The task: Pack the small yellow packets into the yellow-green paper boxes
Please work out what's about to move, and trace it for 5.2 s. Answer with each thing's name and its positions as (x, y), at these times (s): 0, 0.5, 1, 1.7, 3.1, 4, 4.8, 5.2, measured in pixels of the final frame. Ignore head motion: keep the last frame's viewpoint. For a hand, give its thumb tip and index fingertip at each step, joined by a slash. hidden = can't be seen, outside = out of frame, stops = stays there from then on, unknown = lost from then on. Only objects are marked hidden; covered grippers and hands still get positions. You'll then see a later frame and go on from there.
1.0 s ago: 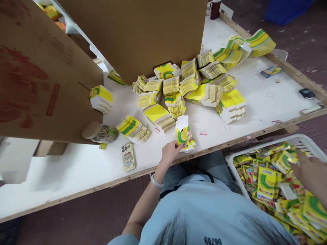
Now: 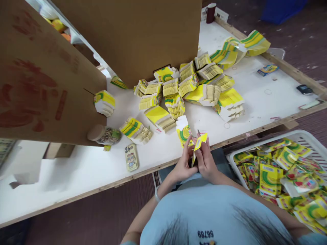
yellow-green paper box: (197, 148) (191, 153) (187, 146) (186, 148) (194, 166) (197, 171) hidden hidden
yellow-green paper box: (183, 130) (183, 130) (183, 130) (183, 130) (183, 130) (183, 130) (178, 138) (181, 147)
left hand: (201, 167)/(192, 137) (193, 153)/(192, 143) (190, 154)/(190, 140) (186, 147)/(190, 145) (189, 157)/(190, 148) (190, 161)/(194, 150) (183, 140)/(179, 147) (186, 150)/(185, 156)
right hand: (196, 150)/(190, 141) (192, 146)/(191, 145) (199, 144)/(206, 136) (200, 142)/(202, 134) (200, 153)/(199, 148) (202, 166)/(190, 155) unknown

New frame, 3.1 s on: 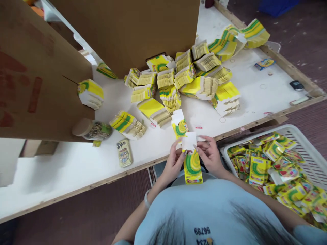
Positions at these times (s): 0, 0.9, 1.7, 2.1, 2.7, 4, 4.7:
yellow-green paper box: (179, 125) (179, 125) (174, 133) (178, 143) (189, 142) (189, 150) (194, 164)
left hand: (186, 153)/(186, 143) (186, 157)/(190, 146) (179, 135)/(174, 142) (182, 145)/(181, 152) (192, 156)/(185, 128) (186, 150)/(178, 135) (185, 155)/(195, 149)
right hand: (197, 149)/(195, 143) (199, 161)/(186, 150) unknown

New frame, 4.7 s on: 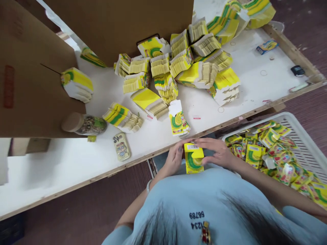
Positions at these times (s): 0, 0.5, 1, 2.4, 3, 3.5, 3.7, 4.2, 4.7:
yellow-green paper box: (178, 119) (178, 119) (177, 115) (190, 135) (190, 150) (192, 158) (192, 155) (193, 153) (313, 160)
left hand: (183, 147)/(193, 140) (189, 148)/(189, 135) (176, 122)/(169, 124) (193, 145)/(192, 128) (188, 150)/(182, 134) (182, 144)/(189, 136) (186, 145)/(190, 137) (183, 139)/(180, 130) (176, 121)/(169, 127)
right hand: (199, 162)/(194, 149) (198, 152)/(188, 143) unknown

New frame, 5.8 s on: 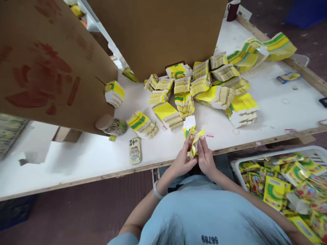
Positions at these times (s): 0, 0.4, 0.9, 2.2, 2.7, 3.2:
yellow-green paper box: (194, 142) (195, 152) (194, 172) (201, 169) (314, 191) hidden
left hand: (198, 159)/(193, 135) (194, 149)/(196, 144) (194, 166)/(191, 152) (195, 159)/(195, 147) (199, 144)/(196, 133) (193, 143)/(191, 133)
right hand: (197, 144)/(191, 138) (197, 144)/(196, 141) (200, 162)/(200, 155) (204, 159)/(199, 154) (318, 188)/(320, 187) outside

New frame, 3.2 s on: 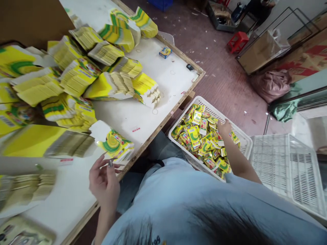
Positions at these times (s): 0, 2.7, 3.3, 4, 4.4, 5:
yellow-green paper box: (111, 143) (111, 143) (113, 150) (134, 150) (136, 151) (128, 161)
left hand: (115, 163)/(104, 154) (110, 152)/(103, 146) (113, 156)/(106, 164) (140, 164)/(141, 167) (145, 169)/(138, 168) (135, 177)/(120, 162)
right hand: (216, 122)/(220, 121) (243, 142)/(245, 144) (186, 116)/(189, 117) (127, 149)/(130, 148) (129, 159)/(129, 153) (125, 165)/(124, 163)

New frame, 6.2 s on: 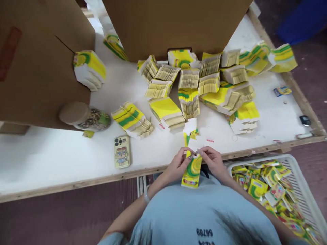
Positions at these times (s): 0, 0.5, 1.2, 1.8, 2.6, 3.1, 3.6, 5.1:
yellow-green paper box: (192, 169) (205, 164) (211, 152) hidden hidden hidden hidden hidden
yellow-green paper box: (191, 132) (191, 132) (191, 132) (190, 137) (199, 134) (200, 133) (195, 144) (199, 155)
left hand: (191, 156)/(192, 153) (200, 150)/(201, 150) (208, 137)/(201, 134) (192, 135)/(186, 140) (204, 146)/(207, 140) (207, 141)/(207, 128) (202, 142)/(192, 130) unknown
right hand: (199, 152)/(197, 155) (211, 167)/(204, 154) (224, 143)/(216, 138) (264, 145)/(259, 141) (208, 131)/(207, 130) (213, 129)/(205, 130) (206, 137)/(207, 133) (211, 148)/(200, 138)

